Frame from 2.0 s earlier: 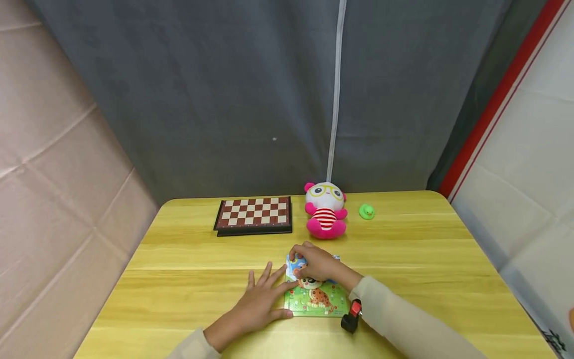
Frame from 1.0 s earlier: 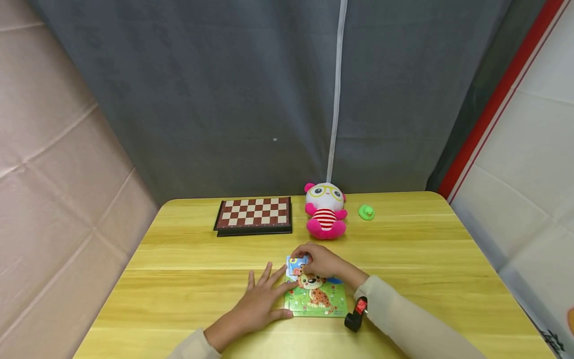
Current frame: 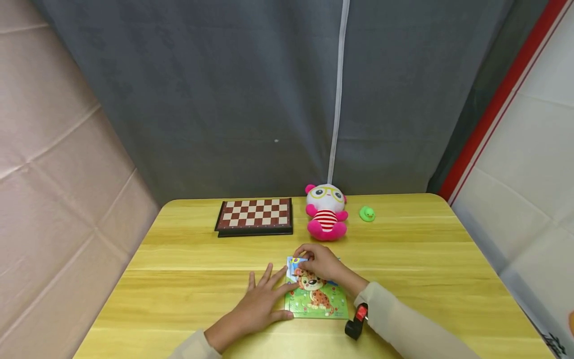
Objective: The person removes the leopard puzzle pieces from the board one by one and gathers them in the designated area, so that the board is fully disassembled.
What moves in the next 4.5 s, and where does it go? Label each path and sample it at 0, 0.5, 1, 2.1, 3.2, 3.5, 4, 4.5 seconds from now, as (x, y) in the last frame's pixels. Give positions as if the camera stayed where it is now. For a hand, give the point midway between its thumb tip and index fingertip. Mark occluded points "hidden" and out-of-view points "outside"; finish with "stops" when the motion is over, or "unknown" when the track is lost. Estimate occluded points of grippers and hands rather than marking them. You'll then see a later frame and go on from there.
puzzle piece with yellow logo and leopard ear: (299, 264) (303, 263) (317, 262) (353, 255) (359, 253) stops
right hand: (296, 264) (301, 260) (314, 259) (351, 250) (358, 248) stops

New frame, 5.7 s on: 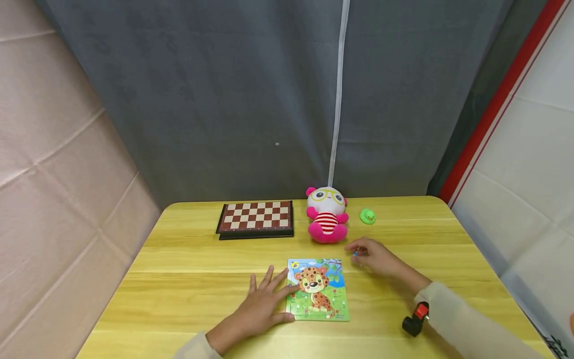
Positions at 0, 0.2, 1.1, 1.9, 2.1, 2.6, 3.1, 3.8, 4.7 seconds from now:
right hand: (349, 255) (346, 257) (326, 266) (306, 276) (305, 277) (305, 277) (306, 279) (306, 277) (308, 270)

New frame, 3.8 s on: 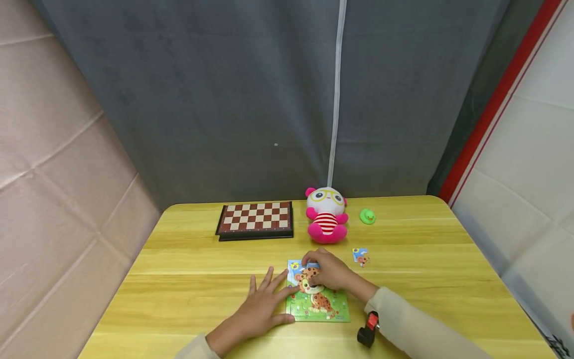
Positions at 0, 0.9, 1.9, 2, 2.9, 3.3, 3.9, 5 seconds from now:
puzzle piece with leopard forehead: (313, 270) (313, 269) (329, 268) (331, 268) (363, 262) (377, 257) (384, 253) (383, 255)
right hand: (306, 278) (308, 271) (325, 265) (327, 266) (360, 258) (373, 253) (380, 251) (381, 252)

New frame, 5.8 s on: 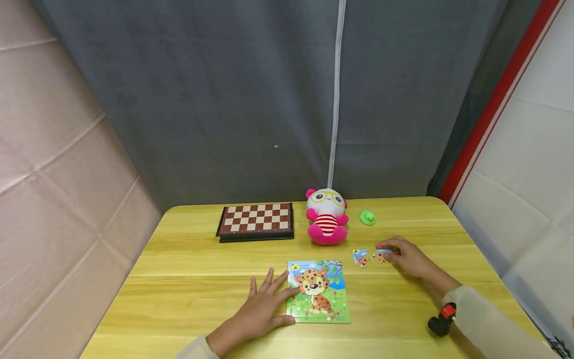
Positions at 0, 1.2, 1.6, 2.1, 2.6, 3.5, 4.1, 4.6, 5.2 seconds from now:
right hand: (382, 252) (373, 254) (364, 258) (352, 263) (336, 269) (324, 283) (325, 283) (324, 283) (323, 274)

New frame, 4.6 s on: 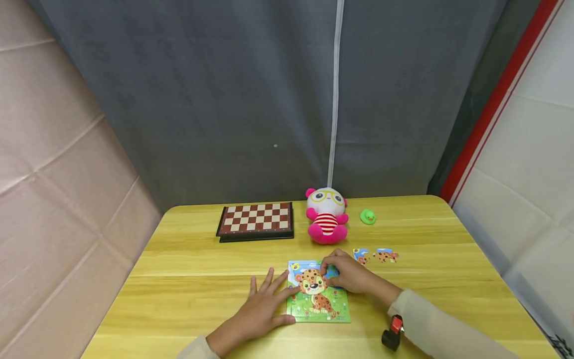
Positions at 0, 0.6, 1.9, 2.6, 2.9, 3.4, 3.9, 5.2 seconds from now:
puzzle piece with blue sky and tree: (333, 270) (333, 270) (336, 269) (352, 268) (362, 266) (380, 264) (398, 260) (409, 255)
right hand: (324, 282) (323, 274) (329, 270) (348, 264) (357, 263) (374, 260) (392, 256) (407, 253)

